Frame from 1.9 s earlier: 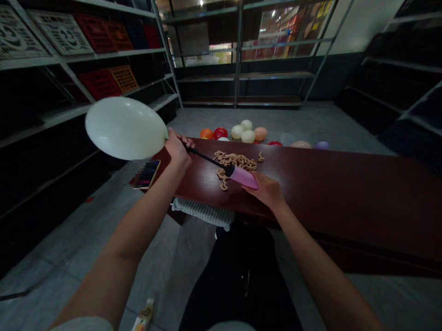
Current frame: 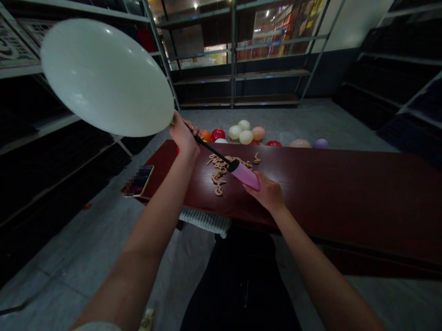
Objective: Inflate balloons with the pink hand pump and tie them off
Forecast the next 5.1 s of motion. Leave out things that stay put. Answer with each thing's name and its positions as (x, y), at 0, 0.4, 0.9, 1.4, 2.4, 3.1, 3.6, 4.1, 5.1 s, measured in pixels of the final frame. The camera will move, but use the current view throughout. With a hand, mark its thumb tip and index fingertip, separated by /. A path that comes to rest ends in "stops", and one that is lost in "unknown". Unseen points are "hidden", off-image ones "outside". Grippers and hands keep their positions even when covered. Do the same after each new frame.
white balloon: (108, 78) (204, 102) (165, 151) (108, 141) (167, 136) (113, 125) (140, 88) (165, 133) (88, 38)
pink hand pump: (242, 173) (250, 169) (234, 179) (230, 182) (240, 173) (229, 181) (242, 170) (236, 175) (244, 172)
left hand: (175, 109)/(184, 124) (227, 125)/(232, 139) (199, 153)/(201, 160) (159, 140)/(162, 149) (211, 137)/(217, 150) (164, 140)/(166, 148) (196, 114)/(201, 129) (206, 142)/(210, 152) (182, 98)/(191, 116)
right hand: (244, 185)/(250, 172) (248, 179)/(255, 171) (240, 189)/(244, 176) (236, 191)/(241, 178) (241, 184)/(247, 172) (236, 191)/(239, 177) (244, 182)/(249, 171) (239, 185)/(244, 173) (245, 182)/(249, 172)

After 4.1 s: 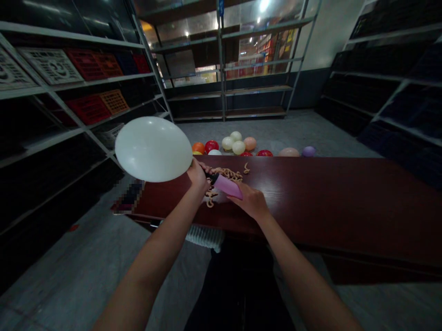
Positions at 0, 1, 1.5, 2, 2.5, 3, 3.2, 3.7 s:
white balloon: (154, 149) (80, 73) (176, 125) (140, 177) (100, 139) (197, 103) (186, 126) (147, 168)
pink hand pump: (226, 186) (232, 183) (235, 180) (227, 194) (242, 189) (254, 179) (252, 181) (237, 191)
left hand: (195, 156)/(198, 165) (169, 118)/(177, 134) (212, 141)/(219, 155) (173, 170)/(178, 176) (164, 135)/(175, 149) (231, 132)/(238, 153) (226, 140)/(233, 157) (187, 160)/(190, 169)
right hand: (229, 195)/(234, 183) (235, 192)/(239, 182) (235, 189)/(241, 176) (236, 201)/(234, 188) (243, 198)/(247, 185) (249, 191)/(254, 185) (248, 191)/(255, 186) (242, 200)/(247, 190)

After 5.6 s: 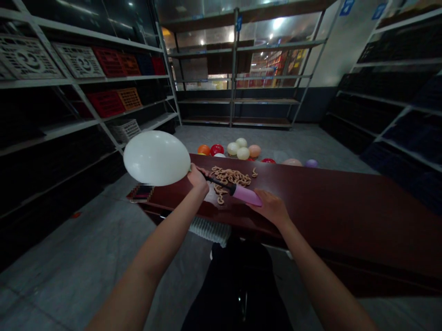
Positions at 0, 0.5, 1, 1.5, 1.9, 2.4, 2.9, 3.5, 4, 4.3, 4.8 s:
white balloon: hidden (141, 143) (205, 139) (180, 147) (145, 155) (156, 120) (204, 133) (156, 148) (140, 164) (153, 132) (218, 111)
pink hand pump: (243, 193) (248, 188) (257, 184) (246, 189) (241, 192) (248, 185) (252, 184) (243, 190) (241, 191) (249, 186) (258, 182)
right hand: (249, 202)/(252, 192) (250, 198)/(254, 188) (254, 193)/(260, 186) (248, 197)/(253, 188) (246, 201)/(250, 190) (251, 195)/(256, 187) (251, 192)/(257, 186) (248, 199)/(251, 189) (247, 200)/(251, 189) (252, 194)/(257, 185) (255, 189)/(261, 186)

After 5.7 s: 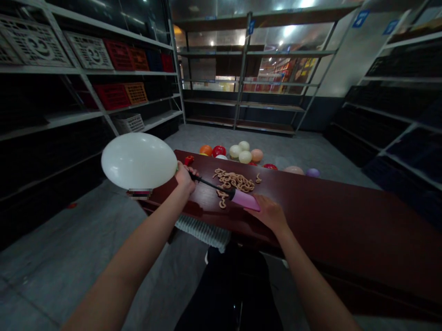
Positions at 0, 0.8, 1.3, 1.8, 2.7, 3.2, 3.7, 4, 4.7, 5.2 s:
white balloon: (139, 161) (218, 101) (197, 126) (148, 144) (226, 107) (191, 122) (153, 159) (165, 149) (207, 128) (156, 133)
pink hand pump: (242, 199) (260, 188) (249, 190) (244, 193) (260, 185) (251, 187) (242, 196) (246, 191) (253, 187) (244, 190)
left hand: (180, 161)/(185, 169) (241, 139)/(244, 153) (225, 154)/(226, 160) (192, 151)/(192, 157) (247, 139)/(248, 153) (226, 144)/(228, 153) (191, 163)/(190, 168) (195, 150)/(197, 157) (237, 149)/(239, 158) (197, 146)/(196, 152)
right hand: (246, 208)/(251, 197) (256, 195)/(262, 191) (249, 199)/(256, 192) (247, 203)/(253, 194) (256, 193)/(263, 189) (250, 197)/(258, 189) (245, 205)/(252, 194) (248, 200)/(255, 191) (253, 197)/(259, 187) (252, 201)/(251, 190)

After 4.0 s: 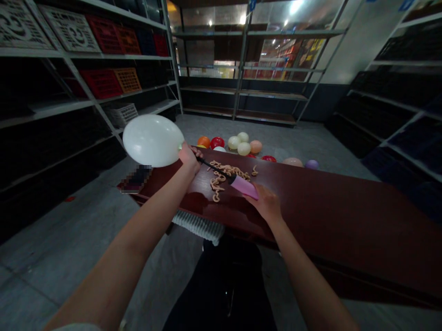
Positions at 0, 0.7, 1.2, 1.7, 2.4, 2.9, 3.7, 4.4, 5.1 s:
white balloon: (153, 141) (199, 117) (142, 123) (154, 102) (207, 107) (148, 117) (186, 80) (178, 124) (136, 111)
pink hand pump: (241, 185) (249, 180) (239, 183) (245, 182) (252, 176) (239, 184) (252, 179) (243, 182) (242, 186)
left hand: (187, 142)/(189, 149) (231, 140)/(234, 150) (189, 137)/(187, 143) (199, 118)/(202, 131) (239, 132)/(241, 144) (193, 135)/(192, 141) (231, 120)/(232, 136) (216, 143)/(217, 148) (187, 125)/(190, 138)
right hand: (243, 194)/(250, 184) (248, 190)/(255, 180) (247, 194)/(246, 183) (249, 194)/(251, 182) (251, 189)/(256, 179) (248, 195)/(247, 184) (251, 191)/(256, 182) (247, 193)/(249, 183) (248, 194)/(250, 184)

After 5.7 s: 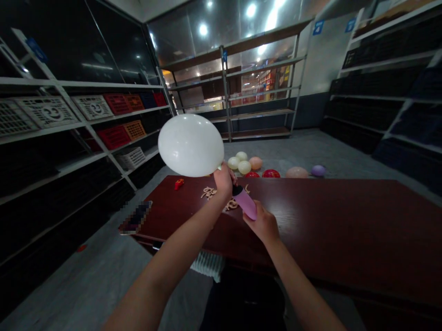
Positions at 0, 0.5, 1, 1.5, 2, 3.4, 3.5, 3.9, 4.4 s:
white balloon: (191, 145) (145, 162) (127, 174) (175, 116) (178, 151) (180, 151) (183, 150) (164, 153) (128, 176)
pink hand pump: (245, 202) (230, 207) (229, 211) (242, 204) (238, 202) (240, 202) (240, 201) (235, 206) (230, 212)
left hand: (226, 161)/(229, 175) (194, 170)/(193, 178) (174, 174)/(172, 181) (212, 157)/(214, 169) (215, 168)/(216, 175) (218, 167)/(222, 177) (218, 166)/(222, 176) (204, 172)/(204, 178) (174, 177)/(173, 182)
right hand: (246, 212)/(250, 203) (239, 217)/(240, 206) (240, 218)/(239, 208) (244, 213)/(248, 203) (242, 213)/(245, 203) (244, 213)/(248, 202) (244, 212)/(248, 202) (240, 215)/(242, 205) (239, 219)/(240, 209)

